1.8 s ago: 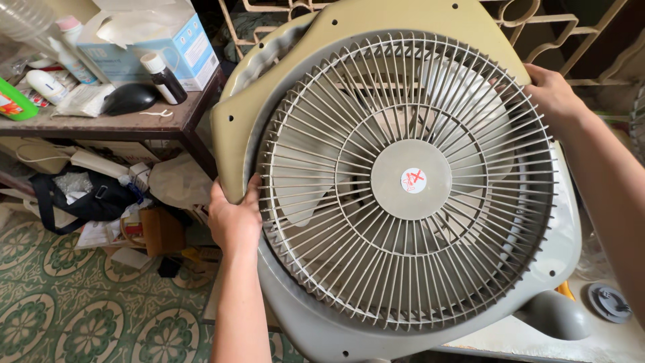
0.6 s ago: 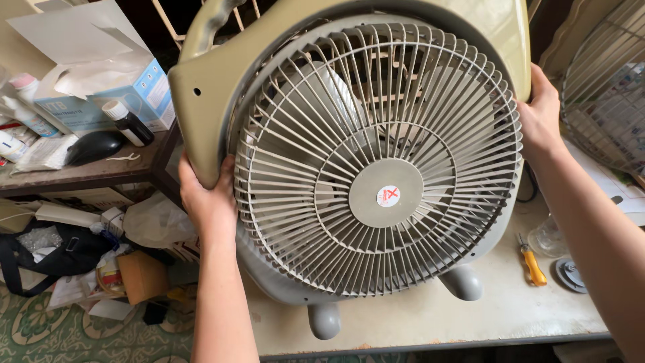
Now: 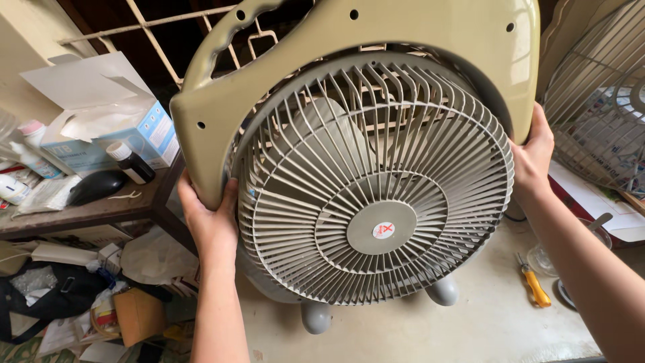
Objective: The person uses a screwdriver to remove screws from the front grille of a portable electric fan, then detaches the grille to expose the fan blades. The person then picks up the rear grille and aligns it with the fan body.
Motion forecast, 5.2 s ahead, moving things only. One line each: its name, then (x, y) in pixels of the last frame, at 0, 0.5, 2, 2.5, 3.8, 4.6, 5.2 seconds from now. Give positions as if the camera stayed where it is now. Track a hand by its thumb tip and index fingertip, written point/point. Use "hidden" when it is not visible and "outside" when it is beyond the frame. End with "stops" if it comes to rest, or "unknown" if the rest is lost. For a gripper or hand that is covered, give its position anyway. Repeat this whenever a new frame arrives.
olive and grey box fan: (363, 151) (368, 147) (379, 144) (379, 149) (381, 152) stops
left hand: (235, 181)/(194, 162) (236, 182)/(197, 164) (240, 196)/(194, 173) (241, 201)/(194, 178) (238, 198)/(184, 168) (241, 184)/(163, 155) (220, 161)/(164, 143)
right hand: (488, 125)/(512, 100) (496, 134)/(520, 110) (511, 146)/(530, 132) (513, 152)/(531, 137) (523, 159)/(546, 125) (525, 148)/(595, 101) (529, 142)/(586, 102)

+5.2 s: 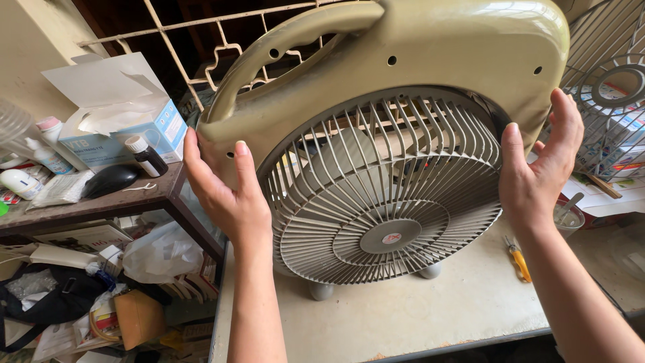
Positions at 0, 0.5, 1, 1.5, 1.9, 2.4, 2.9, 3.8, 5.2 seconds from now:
olive and grey box fan: (383, 146) (383, 146) (383, 146) (383, 145) (379, 148) (378, 143) (376, 146) (363, 147) (337, 144)
left hand: (242, 148)/(190, 131) (238, 126)/(190, 112) (232, 87)/(196, 80) (269, 54)/(231, 55) (284, 47)/(248, 34) (278, 48)/(246, 32) (278, 53)/(243, 35) (280, 59)/(234, 44) (270, 62)/(214, 55)
right hand: (510, 133)/(555, 97) (508, 128)/(524, 102) (545, 100)/(579, 73) (531, 85)/(555, 57) (504, 87)/(580, 41) (479, 66)/outside (471, 56)/outside (456, 45)/outside (425, 35)/outside

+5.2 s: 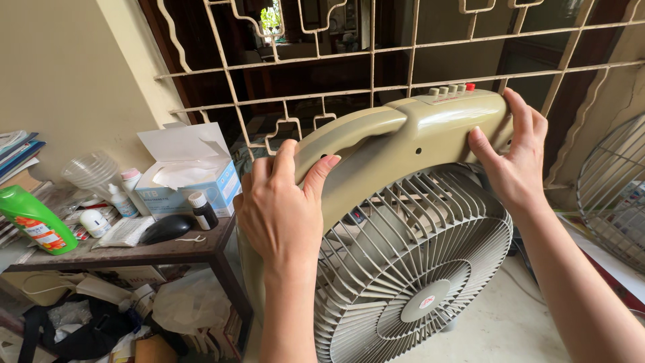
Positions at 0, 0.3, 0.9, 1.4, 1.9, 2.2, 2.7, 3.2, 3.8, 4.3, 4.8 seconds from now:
olive and grey box fan: (383, 224) (382, 225) (380, 224) (382, 227) (378, 234) (375, 233) (369, 236) (374, 236) (382, 242) (392, 250) (409, 261)
left hand: (336, 156)/(289, 144) (337, 157)/(290, 146) (335, 151)/(289, 141) (319, 166)/(286, 147) (317, 168)/(289, 146) (318, 167)/(289, 145) (320, 167)/(288, 146) (329, 166)/(295, 145) (359, 178)/(315, 156) (382, 186)/(334, 159) (422, 195)/(367, 161)
right hand: (470, 135)/(509, 90) (471, 136)/(506, 93) (467, 131)/(508, 88) (410, 173)/(444, 119) (376, 177)/(399, 127) (381, 174)/(413, 123) (377, 174)/(415, 123) (383, 170)/(418, 120) (407, 169)/(441, 117) (423, 169)/(454, 116) (451, 170)/(481, 110)

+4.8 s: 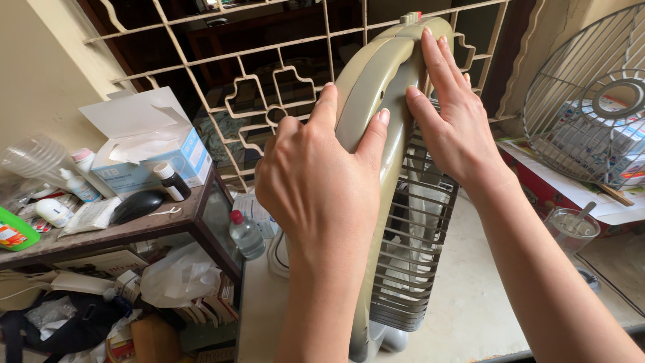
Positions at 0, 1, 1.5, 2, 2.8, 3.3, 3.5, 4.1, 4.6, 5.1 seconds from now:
olive and grey box fan: (378, 187) (406, 189) (405, 191) (396, 194) (379, 201) (384, 203) (384, 203) (394, 199) (411, 194) (443, 197)
left hand: (382, 114)/(324, 88) (419, 119)/(355, 85) (417, 75)/(373, 84) (401, 70)/(407, 88) (386, 46)/(407, 68) (371, 37)/(380, 48) (375, 74)/(380, 36) (437, 60)/outside (434, 50)/(455, 31) (448, 38)/(470, 22)
right hand: (409, 93)/(431, 25) (434, 90)/(449, 27) (447, 96)/(457, 46) (434, 118)/(449, 60) (373, 144)/(435, 72) (397, 102)/(423, 58) (405, 104)/(432, 67) (396, 101)/(394, 72) (409, 95)/(401, 69) (454, 79)/(438, 66)

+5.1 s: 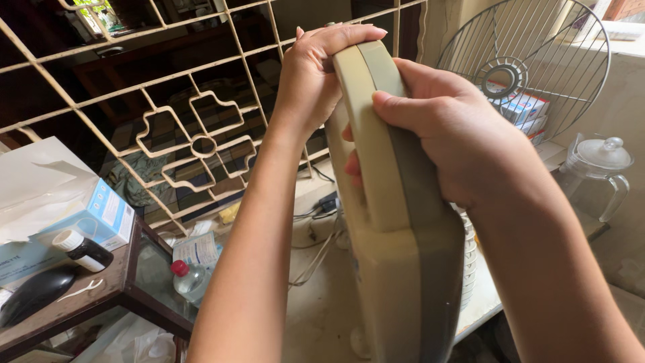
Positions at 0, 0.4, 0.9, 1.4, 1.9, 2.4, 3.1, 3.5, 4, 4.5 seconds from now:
olive and grey box fan: (393, 202) (410, 203) (421, 196) (432, 191) (435, 188) (439, 180) (441, 185) (435, 183) (430, 185) (416, 185)
left hand: (360, 53)/(376, 37) (379, 59)/(385, 28) (386, 53)/(397, 29) (407, 52)/(419, 22) (410, 58)/(426, 27) (410, 47)/(425, 17) (430, 45)/(429, 31) (437, 45)/(435, 32) (433, 52)/(431, 38) (416, 58)/(408, 45)
right hand: (379, 95)/(360, 82) (415, 85)/(374, 65) (435, 85)/(394, 62) (476, 82)/(421, 53) (485, 87)/(433, 55) (450, 102)/(447, 76) (469, 110)/(500, 36) (487, 117)/(501, 46) (496, 128)/(501, 51) (484, 137)/(480, 49)

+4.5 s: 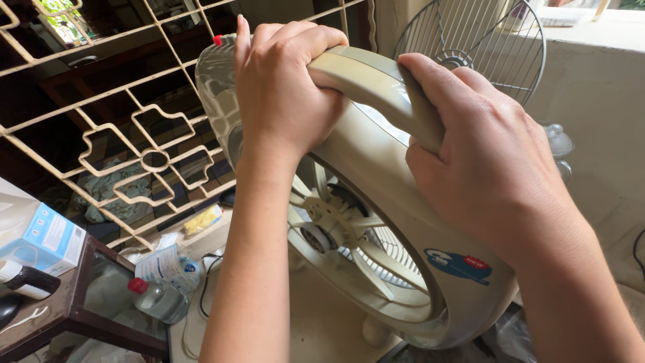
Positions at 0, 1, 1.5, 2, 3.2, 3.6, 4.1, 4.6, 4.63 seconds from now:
olive and grey box fan: (363, 197) (327, 202) (304, 208) (285, 213) (276, 216) (278, 213) (261, 195) (251, 181) (251, 180)
left hand: (356, 65)/(345, 52) (301, 82)/(301, 63) (270, 95)/(271, 73) (256, 108)/(247, 81) (243, 116)/(232, 88) (242, 113)/(238, 87) (230, 102)/(220, 71) (231, 97)/(213, 69) (231, 97)/(214, 69)
right hand: (423, 147)/(412, 55) (399, 141)/(364, 64) (374, 142)/(336, 65) (355, 141)/(312, 70) (348, 145)/(338, 79) (351, 140)/(341, 80) (339, 116)/(321, 66) (326, 97)/(308, 55) (326, 97)/(308, 54)

